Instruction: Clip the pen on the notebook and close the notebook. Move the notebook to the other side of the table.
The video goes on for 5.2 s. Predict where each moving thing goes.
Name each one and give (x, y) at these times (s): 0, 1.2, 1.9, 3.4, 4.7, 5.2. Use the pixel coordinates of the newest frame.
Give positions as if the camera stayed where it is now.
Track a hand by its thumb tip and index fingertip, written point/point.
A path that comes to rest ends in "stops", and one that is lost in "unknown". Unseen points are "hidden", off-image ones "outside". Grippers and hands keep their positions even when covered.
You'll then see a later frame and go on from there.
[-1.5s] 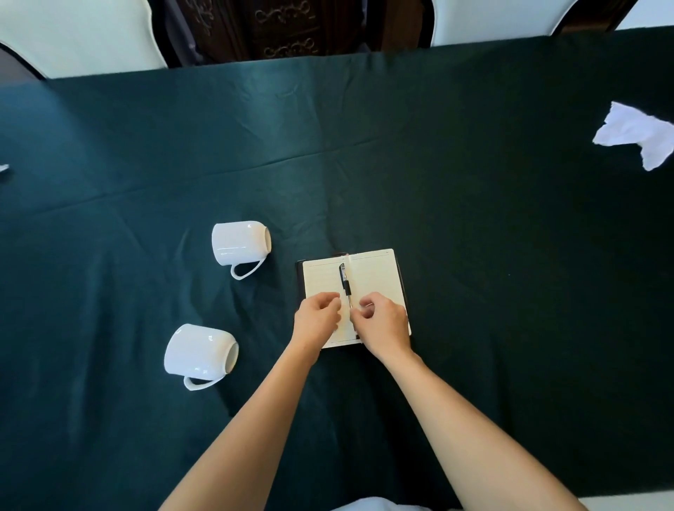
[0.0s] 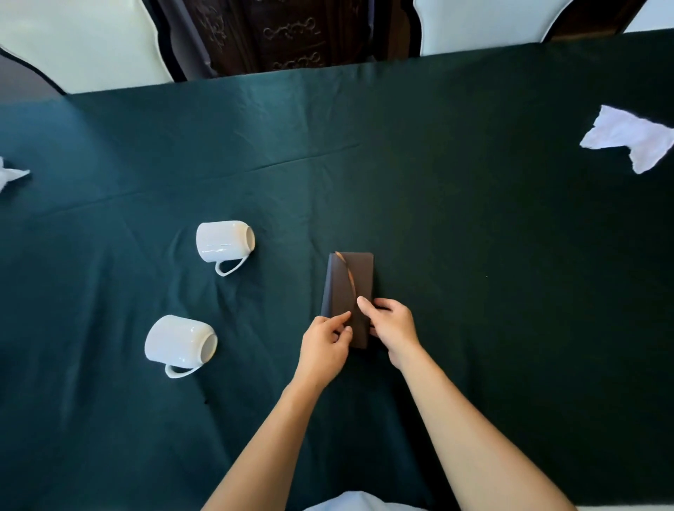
brown leather notebook: (350, 297) outside hidden hidden hidden outside
left hand: (346, 326)/(347, 311) (259, 503)/outside unknown
right hand: (354, 297)/(367, 303) outside unknown

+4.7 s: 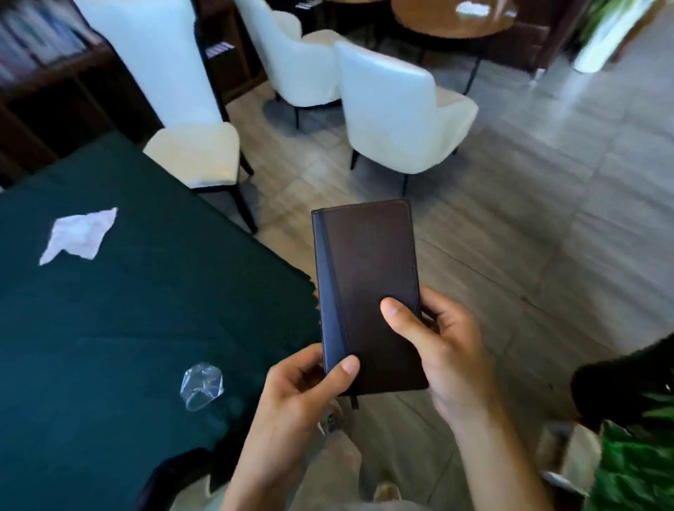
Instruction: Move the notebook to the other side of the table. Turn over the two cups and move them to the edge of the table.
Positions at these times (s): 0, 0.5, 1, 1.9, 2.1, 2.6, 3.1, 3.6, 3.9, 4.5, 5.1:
brown leather notebook: (369, 297) (237, 243) (240, 279) (248, 286) (248, 286) hidden hidden hidden hidden hidden hidden
left hand: (353, 363)/(363, 353) (239, 288)/(247, 283) (252, 303)/(252, 305) (260, 313)/(243, 323) (226, 305)/(213, 315) outside unknown
right hand: (384, 305)/(377, 292) (244, 240)/(242, 239) (256, 279)/(249, 274) (268, 287)/(264, 260) (246, 278)/(232, 248) outside unknown

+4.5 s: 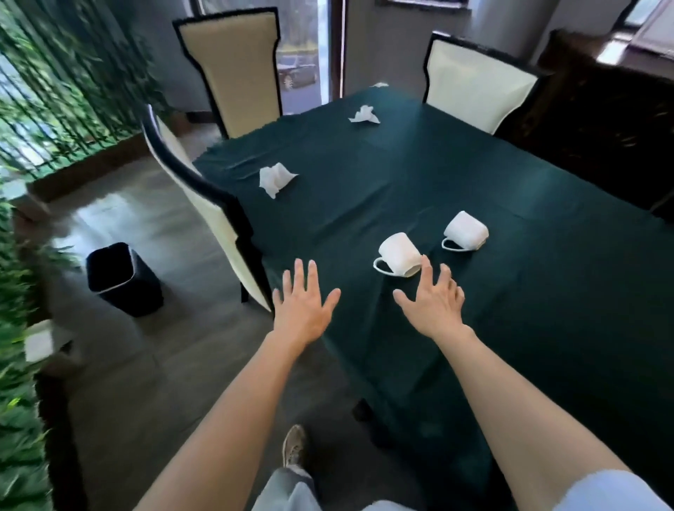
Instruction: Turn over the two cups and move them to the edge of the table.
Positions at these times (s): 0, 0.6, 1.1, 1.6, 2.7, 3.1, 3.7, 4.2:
white cup: (400, 255) (400, 255) (397, 254) (398, 257) (381, 267) stops
left hand: (335, 289)/(309, 262) (367, 233)/(353, 233) (377, 228)/(375, 245) (386, 230)/(390, 253) (367, 244)/(370, 250) (390, 226)/(386, 240) (445, 203)/(438, 215) (456, 211)/(451, 228)
right hand: (397, 289)/(428, 259) (391, 250)/(421, 231) (375, 275)/(406, 253) (383, 260)/(408, 237) (364, 265)/(394, 256) (390, 278)/(414, 256) (460, 237)/(484, 218) (453, 231)/(485, 211)

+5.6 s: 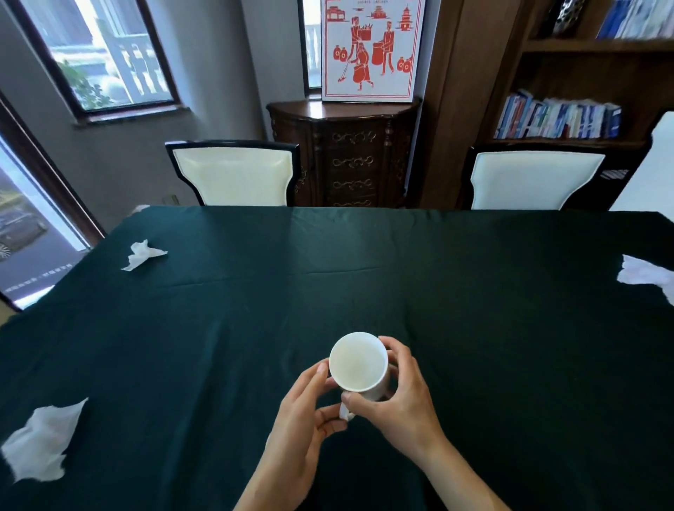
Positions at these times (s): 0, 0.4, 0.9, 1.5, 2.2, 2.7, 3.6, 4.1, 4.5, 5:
white cup: (294, 448) (294, 448) (294, 448) (294, 448) (295, 447) (292, 447) outside outside outside outside
white cup: (359, 366) (367, 428) (363, 462) (362, 453) (356, 453) (358, 454) outside hidden outside outside
left hand: (329, 368)/(347, 362) (339, 436)/(352, 423) (347, 478)/(346, 457) (356, 476)/(355, 456) (301, 481)/(272, 428) (289, 487)/(305, 497) unknown
right hand: (346, 402)/(373, 345) (356, 466)/(375, 407) (351, 495)/(371, 439) (347, 480)/(377, 420) (340, 489)/(364, 424) (348, 486)/outside outside unknown

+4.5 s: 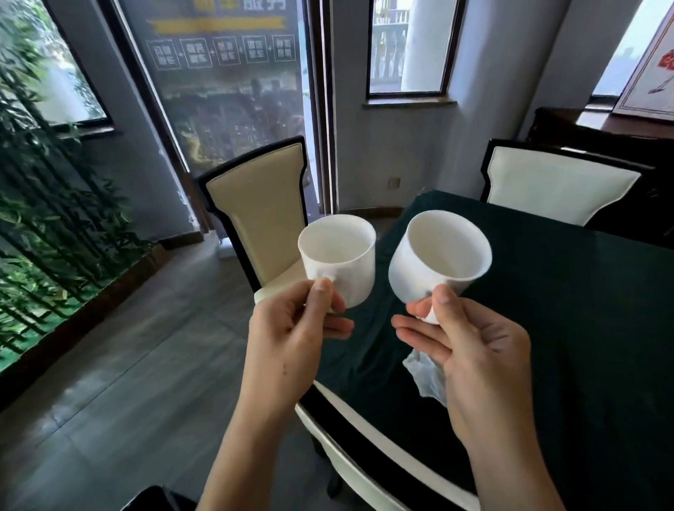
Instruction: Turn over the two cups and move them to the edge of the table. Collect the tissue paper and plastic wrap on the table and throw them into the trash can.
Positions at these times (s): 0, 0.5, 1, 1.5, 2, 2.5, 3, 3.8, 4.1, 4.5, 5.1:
white cup: (338, 259) (311, 242) (326, 290) (342, 312) (347, 328) (342, 331) stops
white cup: (439, 261) (378, 255) (376, 303) (379, 332) (385, 346) stops
crumpled white tissue: (425, 375) (425, 375) (425, 375) (425, 375) (425, 375) (425, 375) (422, 369) (426, 288) (411, 298) (401, 294) (425, 267)
small crumpled white tissue: (449, 235) (449, 235) (449, 235) (449, 235) (449, 235) (449, 235) (449, 235) (449, 235) (449, 234) (438, 244) (437, 290)
left hand: (320, 279)/(342, 312) (298, 251)/(306, 275) (320, 295)/(320, 311) (338, 318)/(341, 333) (340, 341)/(344, 354) (330, 351)/(333, 355) (367, 306)/(370, 310) (429, 274)/(431, 278) (412, 285)/(414, 291) (402, 281)/(405, 285) (422, 268)/(430, 269)
right hand: (442, 291)/(412, 313) (373, 273)/(353, 286) (374, 309)/(361, 320) (374, 341)/(372, 345) (375, 363)/(368, 367) (388, 375)/(383, 374) (418, 362)/(434, 338) (431, 271)/(429, 269) (439, 239)/(438, 238) (443, 246)/(438, 245) (433, 269)/(430, 271)

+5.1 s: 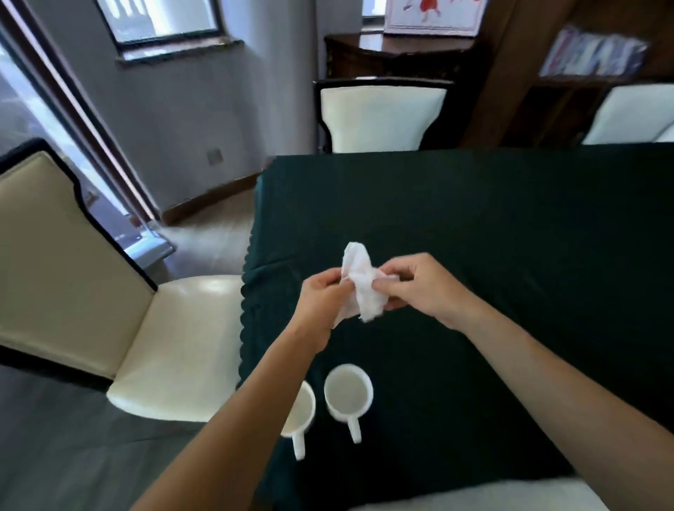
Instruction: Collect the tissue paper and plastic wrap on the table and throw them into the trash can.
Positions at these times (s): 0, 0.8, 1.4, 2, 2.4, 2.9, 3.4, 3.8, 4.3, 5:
crumpled white tissue: (356, 279) outside outside outside outside outside outside outside outside outside
small crumpled white tissue: (372, 293) outside outside outside outside outside outside outside outside outside
left hand: (358, 286)/(367, 282) outside outside outside outside outside outside outside outside outside
right hand: (375, 284)/(371, 287) outside outside outside outside outside outside outside outside outside

